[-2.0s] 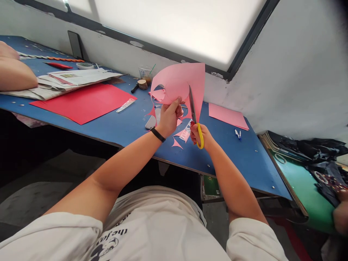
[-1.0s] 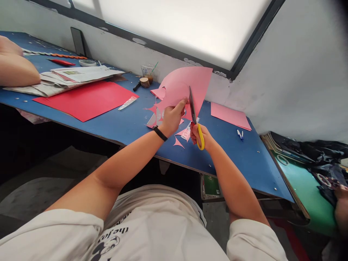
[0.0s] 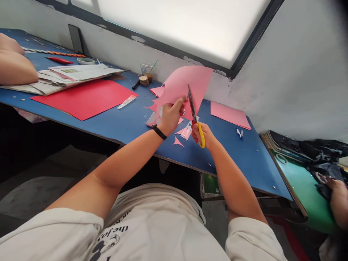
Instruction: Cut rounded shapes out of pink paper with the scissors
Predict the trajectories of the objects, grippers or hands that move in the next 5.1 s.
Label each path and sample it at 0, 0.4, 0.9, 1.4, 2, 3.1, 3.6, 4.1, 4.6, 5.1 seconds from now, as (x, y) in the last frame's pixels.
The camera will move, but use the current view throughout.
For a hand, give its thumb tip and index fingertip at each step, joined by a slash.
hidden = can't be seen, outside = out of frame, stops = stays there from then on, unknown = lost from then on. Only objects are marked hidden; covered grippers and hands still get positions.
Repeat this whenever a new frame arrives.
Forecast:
left hand: (185, 89)/(185, 104) (184, 87)/(182, 108) (178, 86)/(178, 108) (180, 90)/(181, 107) (182, 90)/(180, 108) (184, 91)/(181, 108) (179, 90)/(180, 106) (170, 87)/(179, 102) (167, 87)/(177, 101) (165, 86)/(175, 101)

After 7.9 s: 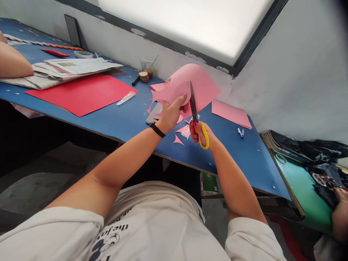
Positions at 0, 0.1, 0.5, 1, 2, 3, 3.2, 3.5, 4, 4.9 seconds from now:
pink paper sheet with cutouts: (186, 85) (186, 84) (185, 84) (183, 87) (184, 88) (183, 90) (183, 90) (183, 91) (180, 93) (177, 94)
left hand: (187, 88)/(184, 106) (187, 88)/(184, 106) (188, 87)/(182, 105) (187, 89)/(183, 107) (185, 87)/(181, 102) (183, 90)/(180, 101) (184, 90)/(179, 100) (184, 89)/(179, 101) stops
right hand: (196, 121)/(195, 132) (196, 120)/(195, 132) (196, 120)/(195, 131) (193, 121)/(195, 130) (191, 122)/(195, 130) (190, 123)/(196, 131) (190, 122)/(195, 131) (188, 122)/(195, 131) (186, 124)/(195, 132) (184, 127)/(194, 133)

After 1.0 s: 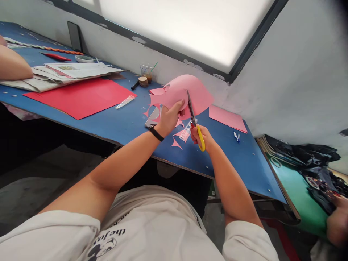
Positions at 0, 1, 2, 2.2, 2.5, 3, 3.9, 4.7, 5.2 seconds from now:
pink paper sheet with cutouts: (182, 93) (182, 94) (181, 96) (182, 96) (181, 96) (178, 98) (175, 99) stops
left hand: (185, 95)/(181, 111) (183, 93)/(180, 107) (182, 96)/(178, 106) (182, 95)/(177, 105) (183, 95)/(177, 106) (185, 96)/(177, 108) stops
right hand: (190, 125)/(193, 134) (189, 126)/(192, 134) (187, 127)/(193, 135) (188, 126)/(193, 135) (186, 126)/(193, 135) (184, 128)/(193, 136) (182, 131)/(191, 137) stops

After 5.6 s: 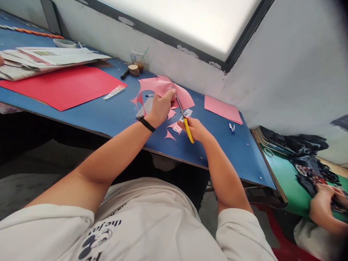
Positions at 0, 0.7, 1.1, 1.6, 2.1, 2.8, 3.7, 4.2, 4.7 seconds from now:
left hand: (179, 86)/(171, 98) (179, 88)/(170, 99) (178, 87)/(170, 99) (176, 89)/(170, 100) (177, 90)/(171, 101) (175, 92)/(171, 100) (175, 93)/(172, 101) (174, 92)/(172, 101) (171, 87)/(176, 97)

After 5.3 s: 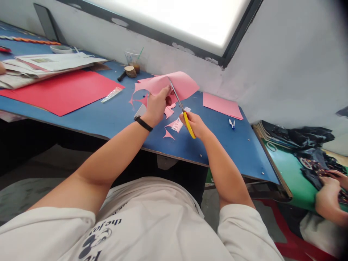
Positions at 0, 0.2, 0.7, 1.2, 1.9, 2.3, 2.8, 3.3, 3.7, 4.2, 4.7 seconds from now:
pink paper sheet with cutouts: (167, 83) (168, 81) (168, 82) (169, 81) (171, 79) (173, 77) (174, 78) (174, 77) (172, 78) (171, 79) (170, 81)
right hand: (176, 116)/(184, 122) (176, 115)/(184, 121) (176, 114)/(186, 122) (180, 114)/(185, 124) (182, 113)/(183, 125) (183, 112)/(184, 124) (182, 112)/(186, 123) (180, 114)/(187, 122) (181, 113)/(186, 122) (178, 115)/(187, 123) (177, 114)/(186, 123)

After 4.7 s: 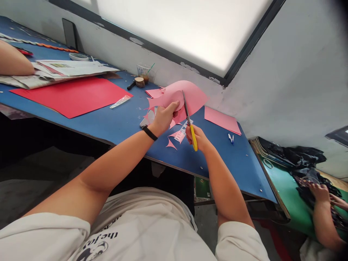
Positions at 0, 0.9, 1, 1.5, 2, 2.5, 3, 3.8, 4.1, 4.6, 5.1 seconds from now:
right hand: (182, 127)/(189, 135) (185, 124)/(189, 133) (186, 125)/(189, 133) (188, 123)/(189, 132) stops

